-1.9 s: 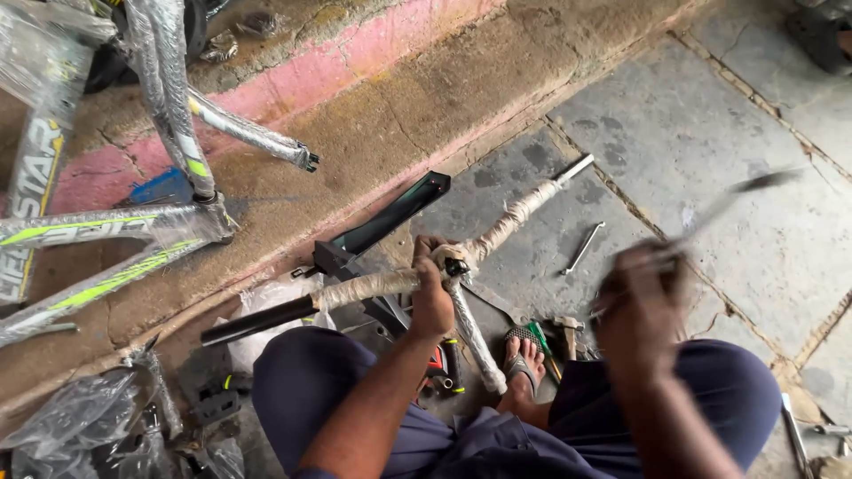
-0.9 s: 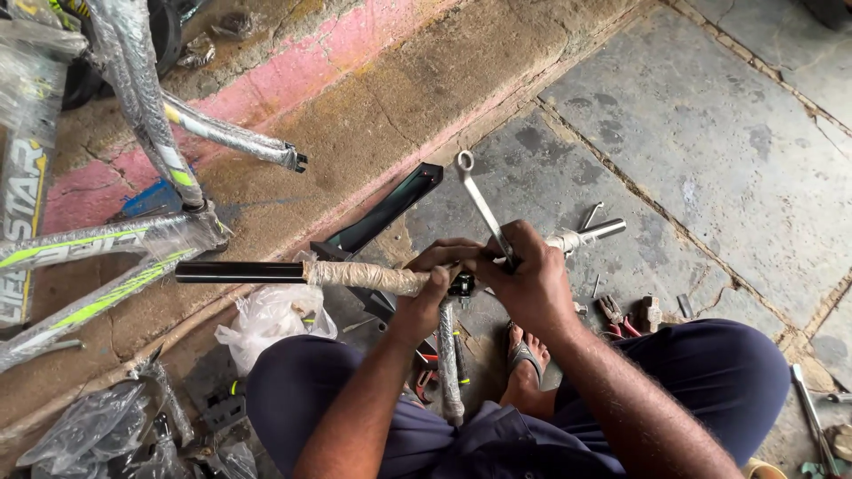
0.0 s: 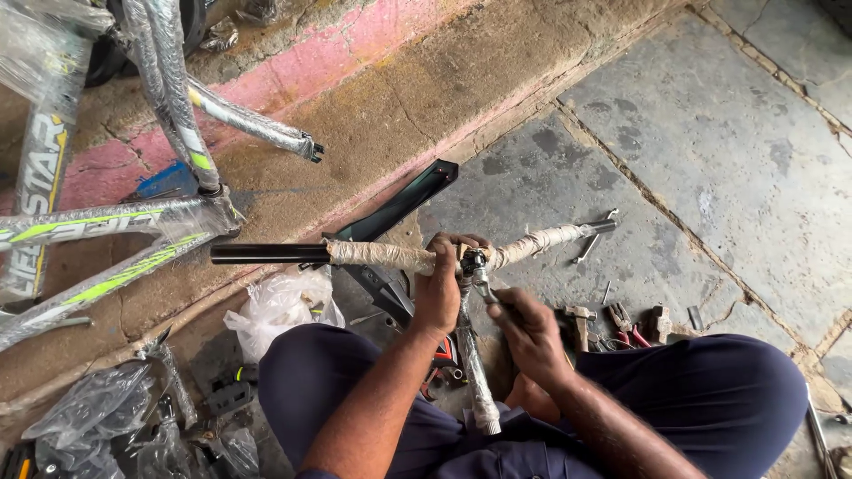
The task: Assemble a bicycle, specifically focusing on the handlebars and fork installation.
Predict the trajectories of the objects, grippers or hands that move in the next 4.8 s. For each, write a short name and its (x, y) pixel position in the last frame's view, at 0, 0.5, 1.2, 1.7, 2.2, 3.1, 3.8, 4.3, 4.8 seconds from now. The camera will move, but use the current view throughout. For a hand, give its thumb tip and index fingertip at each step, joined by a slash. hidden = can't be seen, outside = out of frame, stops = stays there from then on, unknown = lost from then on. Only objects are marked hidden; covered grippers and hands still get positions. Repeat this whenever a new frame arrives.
paper-wrapped handlebar with stem: (471, 258) (485, 269) (489, 263) (482, 261) (470, 263) (465, 253) stops
long ring spanner: (507, 309) (596, 277) (512, 305) (581, 320) (586, 289) (700, 233) (727, 221) hidden hidden
left hand: (442, 241)/(471, 248) (478, 255)/(485, 262) (474, 249)/(490, 256) (458, 250)/(481, 252) (448, 253)/(469, 249) (444, 251)/(461, 242) (431, 254)/(453, 239) stops
right hand: (491, 310)/(488, 305) (539, 299)/(541, 282) (506, 307)/(502, 310) (554, 328)/(543, 307) (579, 312)/(580, 274) (632, 279)/(640, 255) (628, 282)/(634, 265) (518, 323)/(515, 291) (530, 324)/(519, 298)

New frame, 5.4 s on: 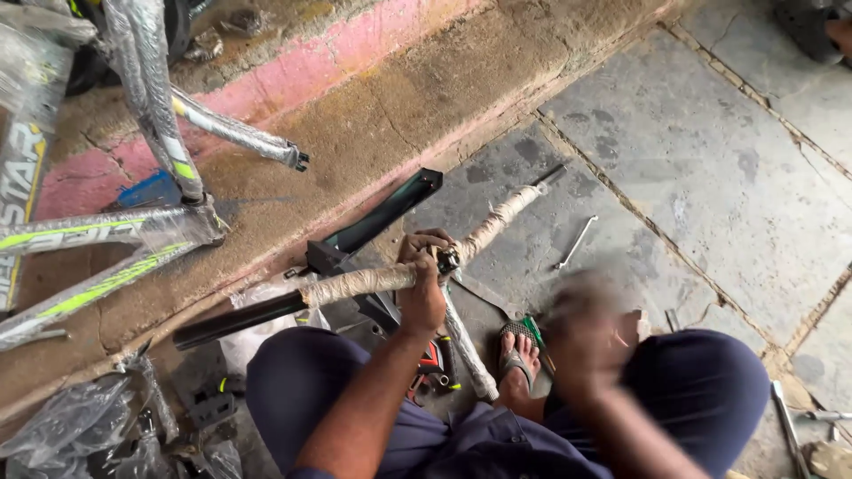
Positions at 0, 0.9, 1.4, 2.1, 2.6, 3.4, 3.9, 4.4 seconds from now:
paper-wrapped handlebar with stem: (446, 258) (445, 260) (444, 259) (367, 346) (334, 401) (350, 393) (351, 384) (346, 386)
long ring spanner: hidden hidden (493, 214) (385, 301) (356, 329) (354, 343) (353, 322) (341, 324)
left hand: (427, 258)/(442, 248) (417, 254)/(440, 242) (404, 252)/(437, 241) (337, 358)/(336, 326) (378, 441)/(348, 435) (348, 423)/(337, 400) (351, 418)/(335, 406) (333, 423)/(328, 405)
right hand: (559, 291)/(566, 254) (506, 328)/(498, 311) (465, 263)/(491, 244) (386, 338)/(385, 317) (358, 386)/(368, 362) (372, 387)/(373, 349) (375, 369)/(384, 345) (369, 369)/(382, 347)

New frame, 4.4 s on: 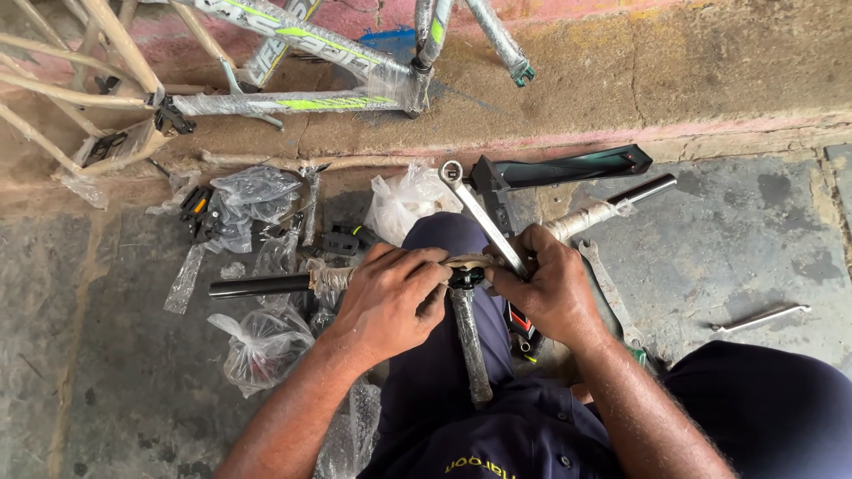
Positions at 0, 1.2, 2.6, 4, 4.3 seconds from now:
long ring spanner: (487, 226) (554, 335) stops
large flat open-ended wrench: (608, 291) (608, 291) (668, 274) (573, 302) (647, 258)
left hand: (438, 290)/(444, 274) (443, 308)/(422, 267) (342, 330)/(291, 328) (349, 334)/(303, 334) (348, 335)/(299, 335)
right hand: (490, 274)/(512, 265) (569, 317)/(582, 320) (633, 304)/(631, 307) (589, 339)/(589, 331) (620, 300)/(617, 297)

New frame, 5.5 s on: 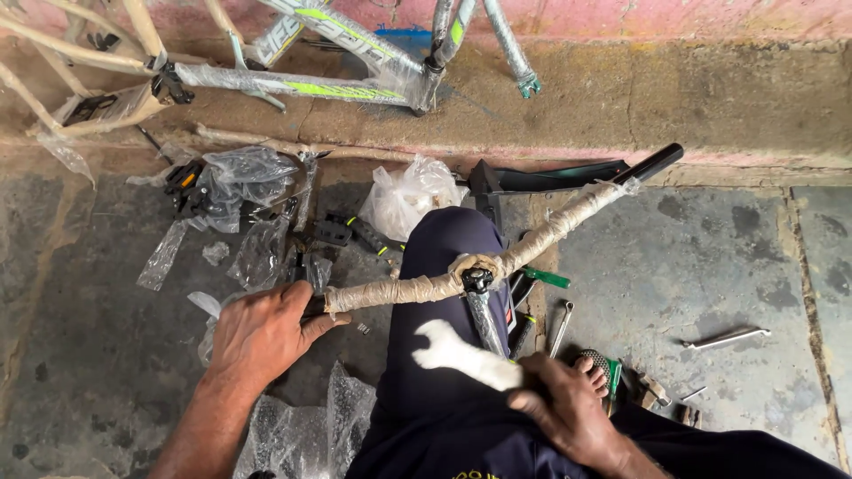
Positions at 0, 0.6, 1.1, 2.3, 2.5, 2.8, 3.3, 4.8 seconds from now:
long ring spanner: (559, 333) (559, 333) (559, 333) (611, 278) (573, 318) (576, 301) (512, 319) (568, 312)
large flat open-ended wrench: (486, 365) (491, 360) (642, 268) (605, 303) stops
right hand: (519, 394)/(524, 362) (516, 397)/(525, 367) (627, 302)/(618, 305) (608, 279)/(598, 271) (553, 327)/(548, 308) (534, 317)/(535, 292) (505, 325)/(513, 319) (558, 322)/(569, 294)

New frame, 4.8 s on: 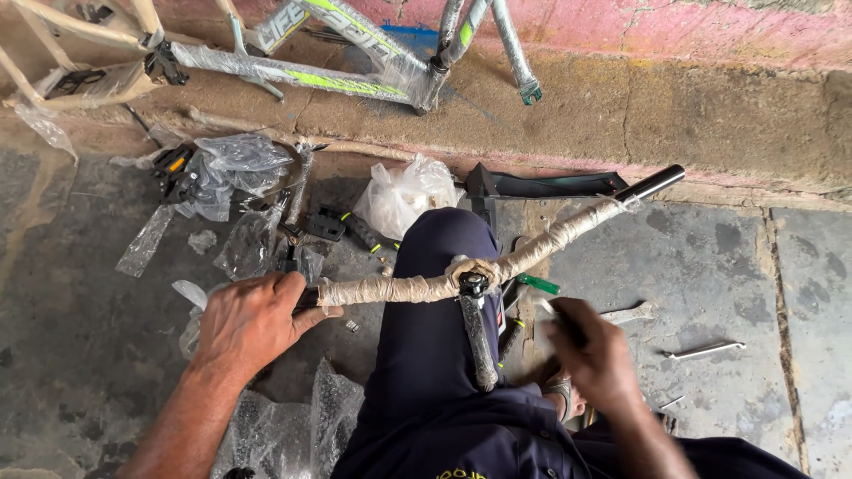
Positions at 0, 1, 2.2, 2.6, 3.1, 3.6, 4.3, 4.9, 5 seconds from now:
long ring spanner: (566, 319) (564, 335) (566, 347) (593, 311) (492, 320) (590, 369) (550, 377) (528, 279) (531, 276)
right hand: (545, 329)/(556, 302) (555, 349)/(546, 324) (529, 368)/(519, 335) (541, 317)/(528, 303) (499, 328)/(500, 312) (593, 376)/(612, 353) (578, 362)/(538, 371) (534, 282)/(547, 283) (492, 302)/(521, 281)

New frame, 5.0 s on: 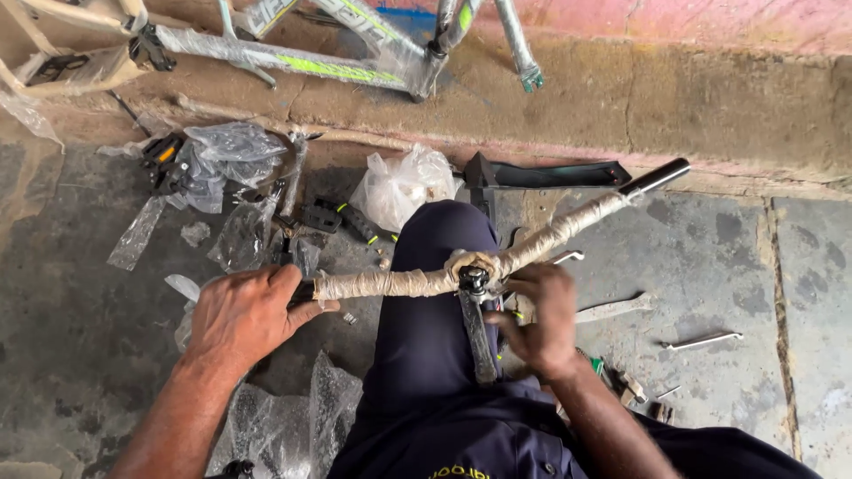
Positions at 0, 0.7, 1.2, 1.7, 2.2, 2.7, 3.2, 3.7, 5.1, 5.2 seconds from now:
paper-wrapped handlebar with stem: (473, 273) (473, 274) (474, 278) (474, 279) (473, 286) (566, 181) (653, 221) (606, 260) (603, 271) (602, 272)
long ring spanner: (535, 275) (578, 297) (607, 303) (522, 295) (558, 310) (627, 341) (617, 335) stops
left hand: (332, 312)/(281, 299) (331, 310)/(282, 297) (335, 311)/(283, 299) (333, 308)/(282, 297) (337, 313)/(284, 300) (432, 276)/(422, 253) (597, 369)/(592, 327) (533, 159)/(558, 153) (523, 212)/(520, 215) (525, 213)/(521, 215)
right hand: (494, 301)/(524, 279) (489, 310)/(506, 299) (492, 312)/(512, 296) (486, 321)/(494, 305) (481, 321)/(502, 307) (597, 316)/(602, 312) (590, 294)/(595, 291) (644, 365)/(632, 345) (656, 327)/(671, 347) (657, 328)/(672, 346)

